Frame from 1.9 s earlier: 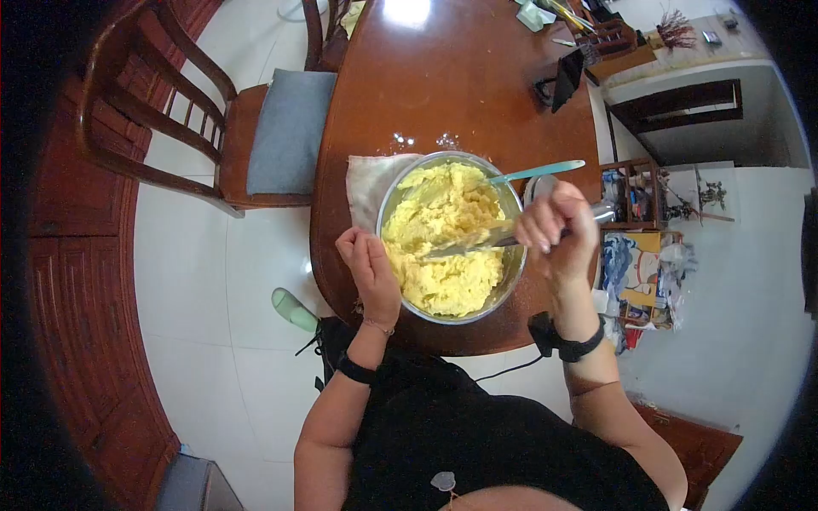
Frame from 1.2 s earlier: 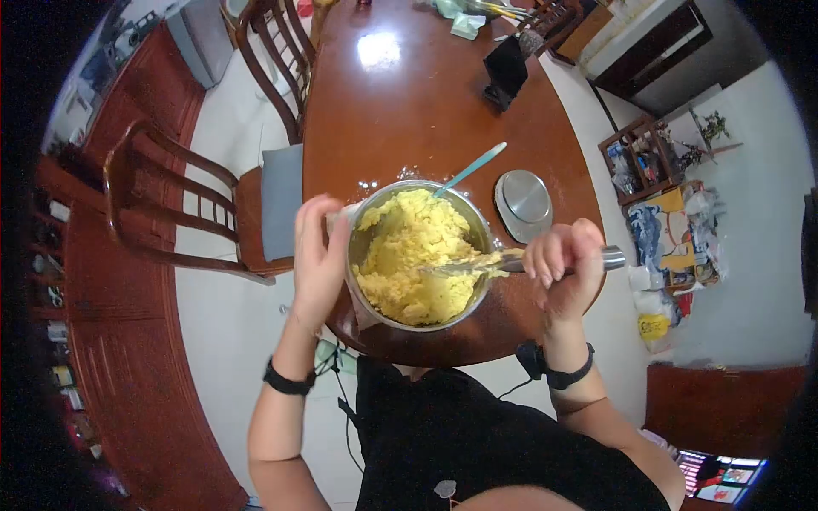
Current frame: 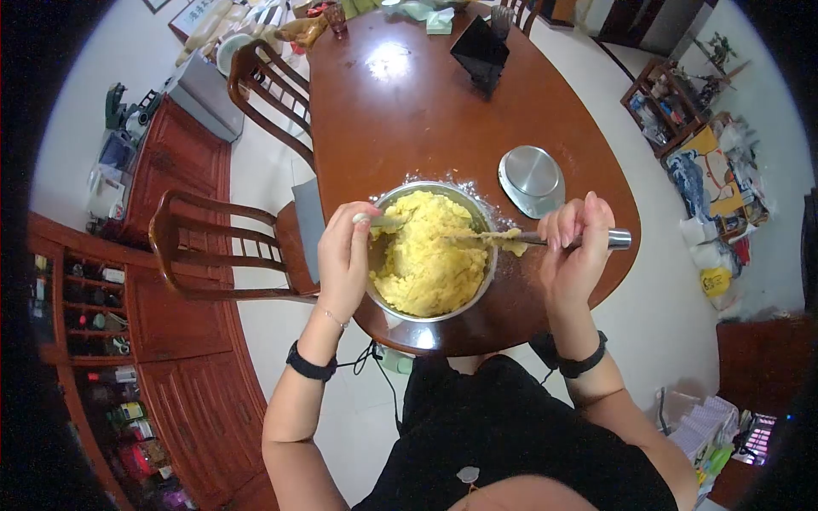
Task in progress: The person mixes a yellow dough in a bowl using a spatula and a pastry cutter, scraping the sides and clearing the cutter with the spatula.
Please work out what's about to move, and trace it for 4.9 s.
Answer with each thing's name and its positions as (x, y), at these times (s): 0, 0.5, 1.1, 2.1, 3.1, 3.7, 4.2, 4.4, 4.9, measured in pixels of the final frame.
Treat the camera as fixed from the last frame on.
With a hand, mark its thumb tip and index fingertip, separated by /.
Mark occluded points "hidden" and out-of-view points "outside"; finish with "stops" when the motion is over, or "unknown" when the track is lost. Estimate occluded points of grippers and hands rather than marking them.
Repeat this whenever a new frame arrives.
teal silicone spatula: (381, 221) (414, 286) (454, 300) (443, 311) (352, 313) stops
long-handled metal pastry cutter: (524, 238) (533, 219) (522, 227) (527, 259) (419, 176) (403, 209) (429, 228) (417, 208) (434, 182)
left hand: (365, 216)/(376, 217) (378, 291)/(390, 284) (454, 336)/(466, 321) (432, 348)/(445, 331) (389, 292)/(421, 277) (386, 293)/(417, 272) unknown
right hand: (599, 198)/(583, 228) (597, 173)/(584, 200) (574, 184)/(566, 215) (586, 226)/(580, 252) (425, 123)/(432, 134) (398, 157)/(414, 169) (451, 137)/(473, 179) (454, 121)/(459, 172) (455, 116)/(457, 147)

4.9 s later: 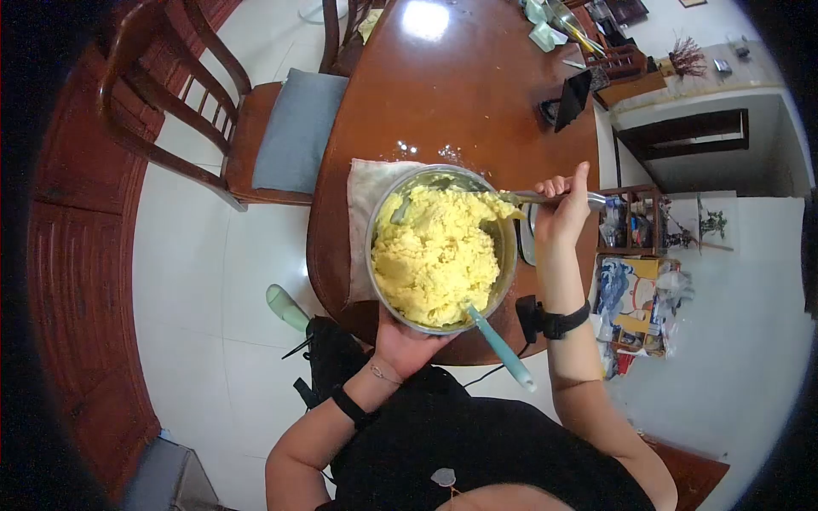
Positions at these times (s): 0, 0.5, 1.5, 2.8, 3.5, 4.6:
steel mixing bowl of yellow dough: (441, 249) (439, 248) (450, 238) (458, 243) (452, 239) (448, 231)
long-handled metal pastry cutter: (521, 197) (491, 204) (603, 265) (530, 169) (468, 161) (540, 258)
left hand: (388, 287)/(437, 275) (387, 284)/(437, 271) (493, 311)/(489, 277) (398, 275)/(450, 271) (395, 272)/(447, 273) (377, 267)/(429, 259)
right hand: (592, 167)/(570, 189) (534, 162)/(536, 187) (710, 254)/(677, 283) (587, 125)/(567, 146) (467, 105)/(468, 118) (617, 225)/(612, 262)

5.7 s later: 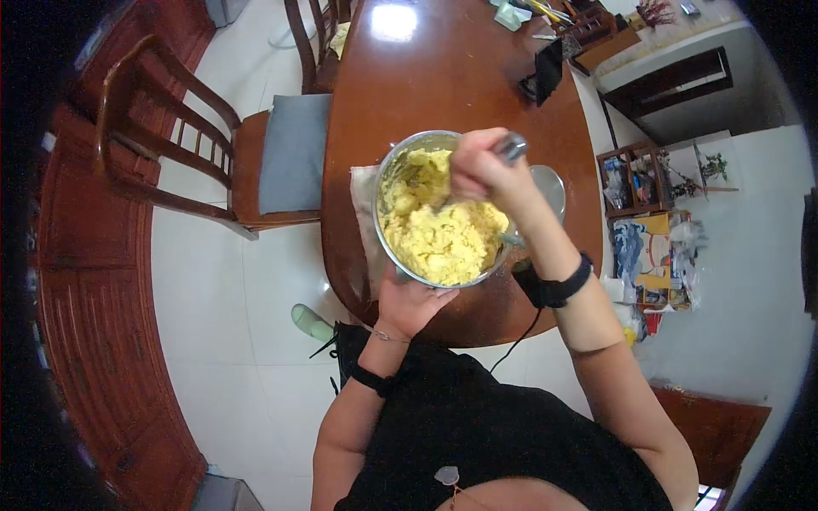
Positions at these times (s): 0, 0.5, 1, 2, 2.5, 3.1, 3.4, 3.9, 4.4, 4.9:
long-handled metal pastry cutter: (458, 192) (459, 180) (518, 152) (507, 151) (501, 166) (485, 160) (462, 180) (463, 146) (466, 126) (427, 97)
left hand: (387, 252)/(438, 240) (392, 255)/(441, 243) (392, 254)/(438, 241) (392, 255)/(440, 245) (398, 256)/(441, 239) (405, 252)/(443, 239) (459, 259)/(454, 230) (415, 249)/(448, 231) (417, 249)/(447, 228) (474, 273)/(463, 241)
right hand: (457, 155)/(479, 178) (477, 135)/(485, 158) (573, 116)/(565, 139) (560, 119)/(556, 141) (560, 118)/(555, 144) (517, 124)/(516, 140) (504, 153)/(510, 185) (476, 102)/(488, 131) (496, 70)/(507, 98) (391, 94)/(401, 106)

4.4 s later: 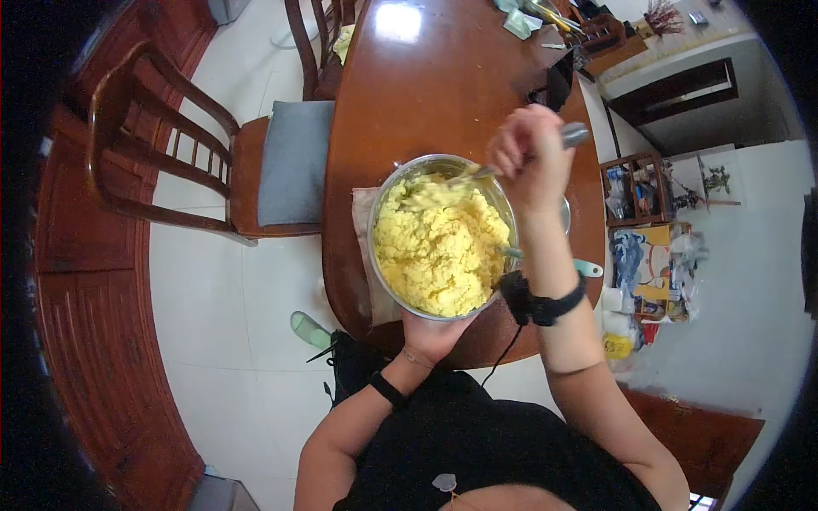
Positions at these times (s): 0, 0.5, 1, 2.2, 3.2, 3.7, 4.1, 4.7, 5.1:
long-handled metal pastry cutter: (486, 171) (441, 129) (482, 167) (465, 229) (455, 158) (436, 194) (487, 159) (473, 189) (494, 161)
left hand: (424, 284)/(455, 260) (481, 309)/(471, 275) (427, 287)/(453, 262) (478, 312)/(466, 278) (473, 303)/(467, 267) (474, 307)/(466, 265) (452, 292)/(465, 261) (467, 300)/(475, 265) (487, 322)/(478, 275)
right hand: (522, 110)/(531, 142) (401, 124)/(412, 138) (518, 106)/(526, 137) (490, 211)/(499, 238) (473, 94)/(484, 120) (432, 126)/(445, 146) (517, 90)/(524, 114) (476, 103)/(491, 123) (521, 95)/(527, 114)

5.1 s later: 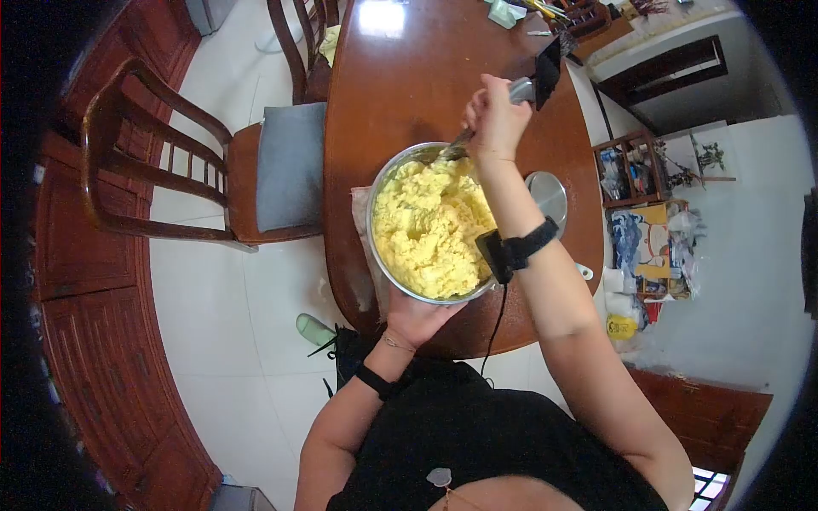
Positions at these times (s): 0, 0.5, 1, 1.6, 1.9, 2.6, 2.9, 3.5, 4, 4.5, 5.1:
steel mixing bowl of yellow dough: (438, 224) (438, 224) (439, 223) (437, 223) (440, 222) (442, 222) (443, 223) (441, 223) (439, 223) (440, 223) (407, 204)
long-handled metal pastry cutter: (464, 139) (488, 199) (481, 171) (466, 193) (427, 206) (502, 184) (524, 183) (521, 194) (477, 219) (528, 193) (522, 191)
left hand: (474, 297)/(462, 252) (477, 295)/(466, 252) (407, 267)/(448, 249) (459, 291)/(455, 253) (411, 265)/(445, 247) (420, 273)/(451, 247) (402, 263)/(444, 244) unknown
right hand: (484, 75)/(492, 92) (534, 110)/(530, 148) (536, 106)/(526, 134) (523, 123)/(513, 149) (418, 189)/(429, 183) (545, 139)/(537, 167) (601, 144)/(588, 175) (578, 149)/(569, 177) (524, 173)/(520, 202) (605, 153)/(591, 185) (603, 172)/(596, 185)

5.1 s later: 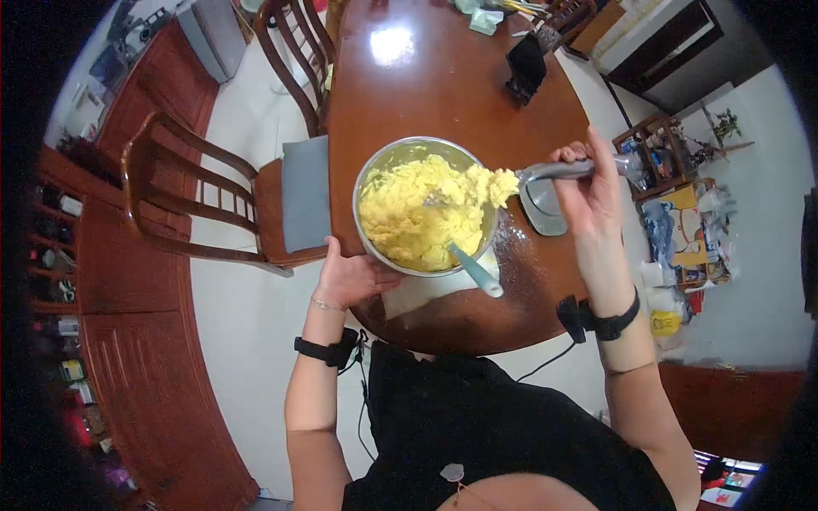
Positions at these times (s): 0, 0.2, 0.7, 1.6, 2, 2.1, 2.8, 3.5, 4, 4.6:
steel mixing bowl of yellow dough: (426, 207) (434, 204) (438, 205) (441, 201) (438, 199) (437, 198) (472, 195) (449, 194) (457, 200) (440, 194)
teal silicone spatula: (472, 267) (472, 267) (472, 267) (472, 267) (472, 267) (472, 267) (469, 220) (444, 148) (484, 165) (502, 135)
long-handled metal pastry cutter: (530, 174) (514, 154) (417, 161) (492, 172) (476, 164) (480, 166) (457, 192) (473, 190) (506, 199) (506, 199)
left hand: (329, 233)/(395, 248) (356, 255)/(397, 257) (407, 265)/(418, 270) (400, 261)/(405, 270) (369, 227)/(373, 234) (368, 224)/(371, 231) (428, 221)/(425, 210) (427, 121)/(416, 134) (442, 156)/(448, 142) (390, 231)/(375, 204)
right hand: (597, 132)/(595, 147) (605, 112)/(601, 138) (471, 89)/(478, 121) (571, 123)/(564, 140) (578, 121)/(570, 144) (547, 124)/(540, 147) (509, 195)/(516, 191) (550, 193)/(558, 169) (449, 122)/(451, 119) (537, 54)/(542, 104)

